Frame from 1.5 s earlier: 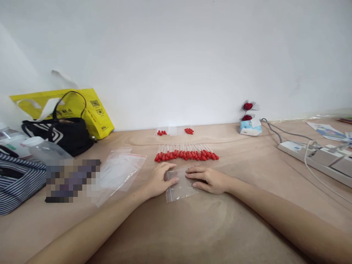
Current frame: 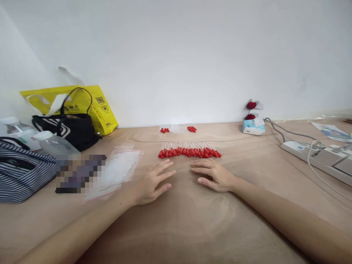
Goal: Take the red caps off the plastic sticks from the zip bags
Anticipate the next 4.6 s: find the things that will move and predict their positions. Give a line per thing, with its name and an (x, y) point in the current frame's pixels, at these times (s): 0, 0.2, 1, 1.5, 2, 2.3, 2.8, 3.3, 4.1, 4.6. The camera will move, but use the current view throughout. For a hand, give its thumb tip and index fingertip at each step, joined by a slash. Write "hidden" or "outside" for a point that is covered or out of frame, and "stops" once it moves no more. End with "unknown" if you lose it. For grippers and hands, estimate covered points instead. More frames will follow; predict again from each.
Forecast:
red cap: hidden hidden hidden (195, 154) (180, 163) (180, 166) (182, 168) (182, 169) (170, 160) (168, 169)
clear plastic stick: hidden hidden hidden hidden (189, 168) (188, 167) (188, 168) (188, 170) (191, 160) (191, 169)
left hand: (169, 185)/(176, 173) (174, 189)/(180, 175) (178, 183)/(183, 172) (176, 177)/(178, 165) (185, 164)/(187, 164) (181, 167)/(183, 166) (182, 168)/(183, 168) (181, 168)/(182, 172) (169, 164)/(173, 162) (169, 163)/(165, 159)
right hand: (199, 182)/(190, 172) (199, 188)/(191, 173) (193, 155)/(192, 151) (199, 159)/(194, 154) (191, 172)/(186, 172) (187, 168)/(184, 163) (187, 168)/(186, 169) (187, 169)/(188, 170) (198, 164)/(191, 161) (191, 171)/(188, 170)

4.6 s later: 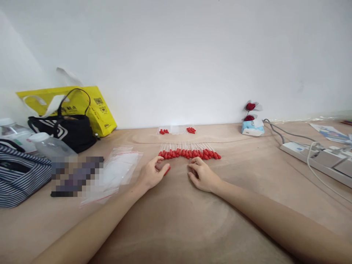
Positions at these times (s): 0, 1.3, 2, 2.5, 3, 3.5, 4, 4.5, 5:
red cap: hidden (180, 170) (180, 175) (167, 174) (165, 166) (167, 169) stops
red cap: hidden hidden hidden hidden (159, 156) (158, 155) (157, 154) (158, 149) (184, 176)
clear plastic stick: hidden hidden hidden hidden hidden (163, 147) (162, 146) (165, 140) (193, 174)
left hand: (168, 165)/(164, 161) (178, 173)/(180, 170) (181, 175)/(183, 175) (168, 171)/(172, 171) (166, 167)/(163, 165) (163, 156)/(161, 155) (155, 153)/(154, 154) (156, 152)/(153, 151) (177, 178)/(181, 178)
right hand: (191, 173)/(188, 172) (191, 171)/(187, 167) (193, 174)/(186, 176) (199, 170)/(194, 167) (203, 168)/(197, 166) (195, 167)/(193, 167) (195, 167)/(193, 166) (197, 168)/(194, 161) (193, 174)/(190, 172)

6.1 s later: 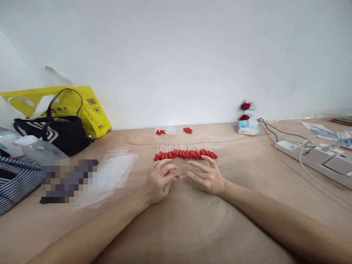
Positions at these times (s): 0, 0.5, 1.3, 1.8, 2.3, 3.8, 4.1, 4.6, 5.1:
red cap: (167, 174) (167, 174) (167, 174) (167, 174) (167, 174) (167, 174) (167, 174) (167, 173) (151, 165)
red cap: (163, 171) (163, 171) (163, 171) (163, 171) (163, 171) (163, 171) (163, 171) (163, 171) (153, 165)
red cap: (176, 177) (152, 169) (159, 166) (159, 166) (159, 166) (159, 166) (159, 166) (159, 166) (157, 164)
clear plastic stick: (184, 177) (185, 161) (182, 170) (184, 172) (184, 172) (184, 172) (184, 172) (183, 170) (164, 175)
red cap: hidden hidden (157, 157) (155, 157) (167, 168) (150, 164) (153, 162) hidden hidden
clear plastic stick: hidden hidden (159, 149) (159, 148) (181, 164) (187, 162) (189, 167) (187, 170) (185, 173)
left hand: (172, 176)/(174, 178) (156, 167)/(158, 161) (156, 159)/(153, 157) (156, 156)/(153, 153) (166, 171)/(167, 167) (153, 166)/(155, 160) (154, 163)/(150, 162) (171, 176)/(162, 165) (153, 168)/(154, 163)
right hand: (194, 175)/(189, 175) (195, 170)/(185, 162) (183, 171)/(181, 173) (199, 165)/(198, 167) (196, 170)/(192, 160) (195, 169)/(186, 162) (195, 167)/(187, 165) (186, 172)/(185, 173) (188, 169)/(188, 171)

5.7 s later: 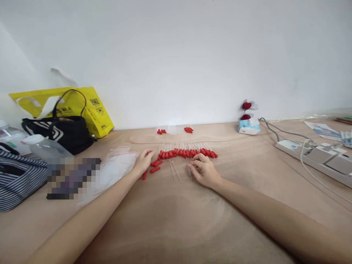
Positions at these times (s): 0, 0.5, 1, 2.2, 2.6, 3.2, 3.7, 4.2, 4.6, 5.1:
red cap: hidden (159, 155) (155, 153) (177, 172) (176, 174) (142, 157) (157, 168) (165, 166) stops
clear plastic stick: hidden hidden (156, 144) (184, 172) (183, 174) (180, 164) (172, 168) (171, 168) (174, 171) hidden
left hand: (154, 151)/(155, 153) (159, 151)/(158, 153) (157, 141)/(157, 145) (176, 173)/(177, 173) (170, 171)/(172, 175) (143, 159)/(141, 155) (157, 176)/(155, 176) (165, 170)/(165, 171) (149, 154)/(148, 154) (148, 151)/(149, 151)
right hand: (191, 166)/(191, 170) (191, 167)/(191, 170) (190, 167)/(190, 170) (185, 173)/(185, 173) (188, 173)/(188, 174) (189, 170)/(183, 170) (173, 173)/(171, 175) (171, 174)/(167, 173) (180, 180)/(183, 171) (171, 181)/(170, 177)

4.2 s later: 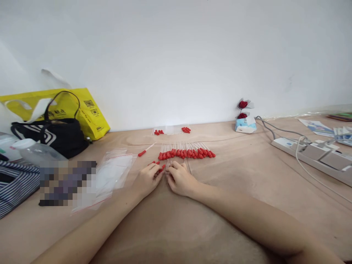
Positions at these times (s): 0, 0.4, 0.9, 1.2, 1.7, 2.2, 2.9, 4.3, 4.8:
red cap: (142, 153) (142, 153) (142, 152) (143, 150) (174, 170) (179, 174) (154, 164) hidden hidden
clear plastic stick: (150, 147) (150, 147) (150, 147) (151, 146) (185, 169) (185, 174) (183, 166) (183, 171) (183, 171)
left hand: (162, 171)/(163, 173) (146, 155)/(145, 156) (145, 153)/(146, 153) (141, 151)/(145, 148) (173, 172)/(178, 170) (178, 175)/(182, 171) (151, 166)/(155, 165) (164, 158)/(162, 155) (157, 160)/(159, 155)
right hand: (168, 176)/(165, 175) (178, 181)/(181, 172) (169, 182)/(168, 178) (170, 183)/(170, 172) (188, 173)/(186, 160) (186, 173)/(183, 173) (191, 169)/(184, 165) (190, 166)/(189, 168) (193, 163)/(190, 164)

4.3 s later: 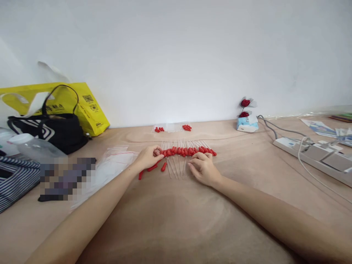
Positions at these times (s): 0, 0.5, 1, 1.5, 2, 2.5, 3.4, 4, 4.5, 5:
red cap: (141, 175) (141, 175) (141, 175) (141, 175) (141, 175) (141, 175) (141, 175) (142, 167) stops
red cap: (162, 153) (155, 155) (181, 170) (180, 171) (181, 175) (180, 176) (146, 161) (144, 160) hidden hidden
clear plastic stick: (164, 145) (166, 149) (189, 170) (187, 172) (187, 175) (186, 177) (188, 164) hidden hidden hidden
left hand: (164, 156)/(162, 153) (158, 157)/(159, 153) (177, 173)/(183, 169) (180, 172)/(183, 171) (175, 174)/(181, 177) (175, 177)/(181, 179) (149, 159)/(144, 157) (147, 174)/(146, 159) (155, 152)/(151, 155) (157, 149)/(154, 154)
right hand: (190, 164)/(189, 166) (194, 162)/(191, 162) (188, 170)/(186, 169) (188, 170)/(185, 170) (189, 173)/(186, 174) (189, 175)/(186, 175) (193, 166)/(188, 166) (181, 172)/(184, 172) (181, 183)/(184, 166) (192, 171)/(192, 168)

